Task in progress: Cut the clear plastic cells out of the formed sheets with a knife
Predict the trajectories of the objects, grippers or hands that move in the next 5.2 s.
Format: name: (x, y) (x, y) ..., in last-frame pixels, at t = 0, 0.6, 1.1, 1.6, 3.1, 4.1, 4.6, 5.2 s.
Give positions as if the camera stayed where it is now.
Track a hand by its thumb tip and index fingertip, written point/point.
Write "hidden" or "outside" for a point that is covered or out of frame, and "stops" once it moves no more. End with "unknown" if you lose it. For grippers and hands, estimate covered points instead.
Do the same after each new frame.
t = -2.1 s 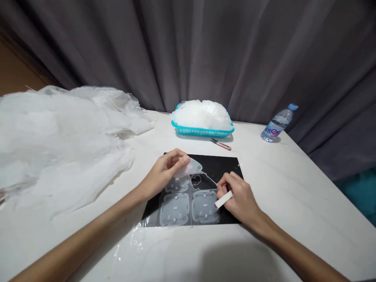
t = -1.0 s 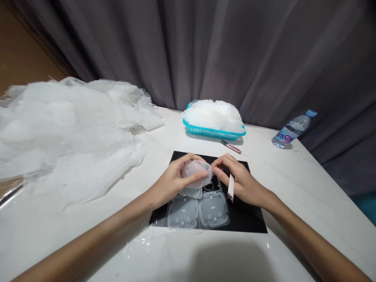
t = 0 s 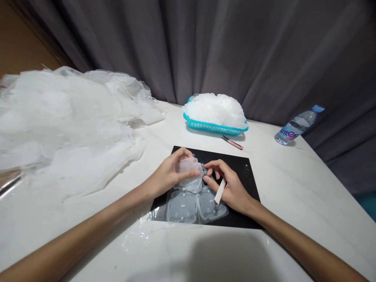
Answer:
white craft knife: (220, 191) (220, 191) (220, 190) (220, 193) (215, 196) (231, 195) (220, 212) (223, 215)
clear plastic cell: (190, 172) (193, 174) (193, 176) (195, 177) (186, 181) (181, 186) (193, 181) (195, 184)
formed clear plastic sheet: (196, 201) (194, 203) (195, 203) (196, 203) (197, 203) (200, 197) (199, 210) (199, 210)
left hand: (203, 172)/(192, 161) (202, 163)/(195, 171) (204, 166)/(195, 174) (202, 170)/(186, 170) (193, 183)/(188, 181) (195, 189)/(191, 191) (197, 186)/(203, 183) (197, 186)/(198, 190)
right hand: (206, 178)/(205, 170) (202, 182)/(205, 171) (201, 183)/(204, 176) (201, 187)/(211, 190) (200, 188)/(199, 187) (213, 175)/(218, 168) (209, 183)/(205, 181) (210, 185)/(206, 182)

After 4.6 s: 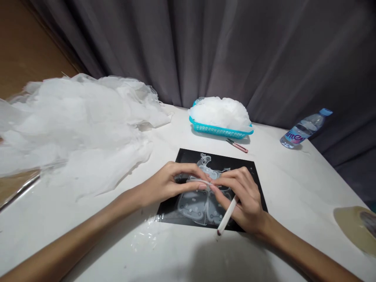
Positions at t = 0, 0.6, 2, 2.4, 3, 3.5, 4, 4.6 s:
white craft knife: (228, 215) (231, 218) (264, 187) (250, 198) (245, 197) (246, 199) (253, 199) (260, 180)
clear plastic cell: (201, 183) (203, 186) (210, 185) (209, 188) (210, 191) (215, 194) (214, 190) (211, 183)
left hand: (205, 188)/(210, 185) (205, 189)/(206, 192) (209, 176)/(203, 165) (212, 182)/(211, 166) (214, 181)/(213, 182) (215, 182)/(211, 183) (212, 183)/(208, 184) (208, 172)/(202, 175)
right hand: (216, 185)/(212, 184) (218, 188)/(214, 184) (232, 164)/(222, 169) (221, 180)/(219, 166) (219, 182)/(219, 165) (220, 183)/(220, 164) (223, 184)/(223, 164) (232, 164)/(228, 169)

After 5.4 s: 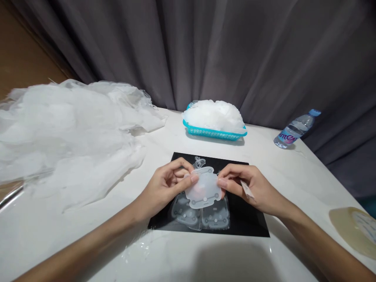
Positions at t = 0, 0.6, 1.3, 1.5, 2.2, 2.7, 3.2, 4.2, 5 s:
white craft knife: (246, 189) (245, 189) (239, 191) (247, 202) (243, 200) (248, 204) (234, 192) (252, 177) (220, 174)
clear plastic cell: (203, 187) (202, 186) (200, 186) (201, 187) (200, 191) (201, 193) (205, 192) (228, 166) hidden
formed clear plastic sheet: (201, 213) (201, 213) (201, 213) (201, 213) (201, 213) (201, 213) (201, 213) (202, 204) (204, 208)
left hand: (199, 176)/(193, 179) (201, 179)/(197, 175) (200, 182)/(199, 166) (200, 182)/(201, 170) (200, 186)/(197, 175) (202, 183)/(199, 180) (204, 183)/(200, 183) (200, 203)/(204, 174) (200, 224)/(194, 191)
right hand: (216, 181)/(218, 189) (215, 182)/(216, 188) (213, 184)/(216, 185) (216, 190)/(218, 191) (216, 189)/(217, 189) (216, 194)/(218, 194) (212, 183)/(209, 181) (238, 161)/(226, 163) (209, 171)/(215, 179)

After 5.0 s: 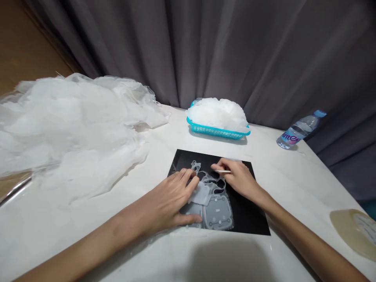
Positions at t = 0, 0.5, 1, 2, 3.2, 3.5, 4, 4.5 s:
white craft knife: (223, 172) (222, 168) (240, 172) (221, 197) (219, 215) (220, 223) (246, 167) (227, 193)
clear plastic cell: (200, 193) (200, 193) (200, 193) (200, 193) (200, 193) (194, 180) (207, 167) (191, 174)
formed clear plastic sheet: (207, 204) (205, 203) (203, 199) (199, 208) (199, 211) (197, 212) (200, 204) (202, 204)
left hand: (203, 220)/(197, 187) (205, 225)/(199, 190) (197, 207)/(202, 175) (195, 204)/(200, 185) (194, 204)/(201, 182) (194, 204)/(204, 167) (200, 195)/(202, 153) (200, 172)/(191, 169)
right hand: (212, 168)/(217, 176) (219, 165)/(218, 167) (230, 157)/(219, 158) (201, 196)/(199, 197) (199, 199)/(194, 193) (199, 195)/(191, 190) (219, 162)/(213, 163) (214, 171)/(206, 165)

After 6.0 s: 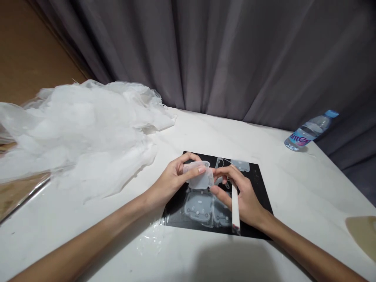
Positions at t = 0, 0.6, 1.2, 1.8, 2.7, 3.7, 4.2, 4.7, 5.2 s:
white craft knife: (235, 206) (237, 212) (239, 214) (238, 218) (239, 221) (232, 131) (258, 182) (246, 195) (239, 212)
clear plastic cell: (199, 175) (205, 181) (209, 191) (209, 180) (208, 184) (228, 123) (228, 128) stops
formed clear plastic sheet: (210, 204) (210, 204) (210, 204) (210, 204) (210, 204) (216, 200) (209, 185) (212, 184) (212, 175)
left hand: (207, 167)/(202, 167) (209, 178)/(207, 176) (213, 185)/(212, 183) (207, 178)/(203, 176) (210, 188)/(199, 184) (214, 211)/(217, 174) (208, 185)/(199, 156) (208, 184)/(207, 175) (211, 190)/(215, 175)
right hand: (210, 187)/(211, 177) (221, 182)/(216, 179) (220, 185)/(219, 184) (222, 187)/(222, 188) (223, 187)/(222, 188) (234, 114)/(233, 120) (231, 175)/(225, 179) (259, 135)/(251, 151) (217, 193)/(213, 192)

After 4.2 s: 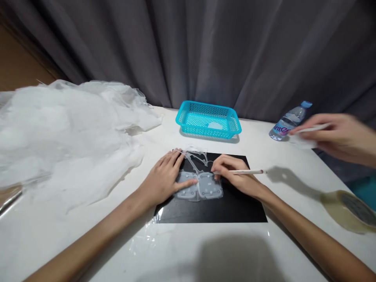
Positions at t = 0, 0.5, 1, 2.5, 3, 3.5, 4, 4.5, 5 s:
white craft knife: (242, 172) (234, 187) (228, 203) (228, 206) (227, 206) (228, 208) (226, 206) (226, 205) (240, 179)
formed clear plastic sheet: (199, 181) (201, 179) (203, 170) (206, 168) (206, 168) (207, 167) (207, 166) (207, 166) (207, 171)
left hand: (197, 182)/(187, 154) (197, 180)/(195, 172) (201, 186)/(204, 171) (198, 186)/(206, 167) stops
right hand: (217, 169)/(212, 173) (241, 129)/(236, 145) (207, 188)/(202, 187) (208, 186)/(203, 189) (208, 187)/(203, 191) (206, 186)/(204, 186) (206, 186)/(203, 186) (206, 185)/(204, 186) (214, 175)/(214, 173)

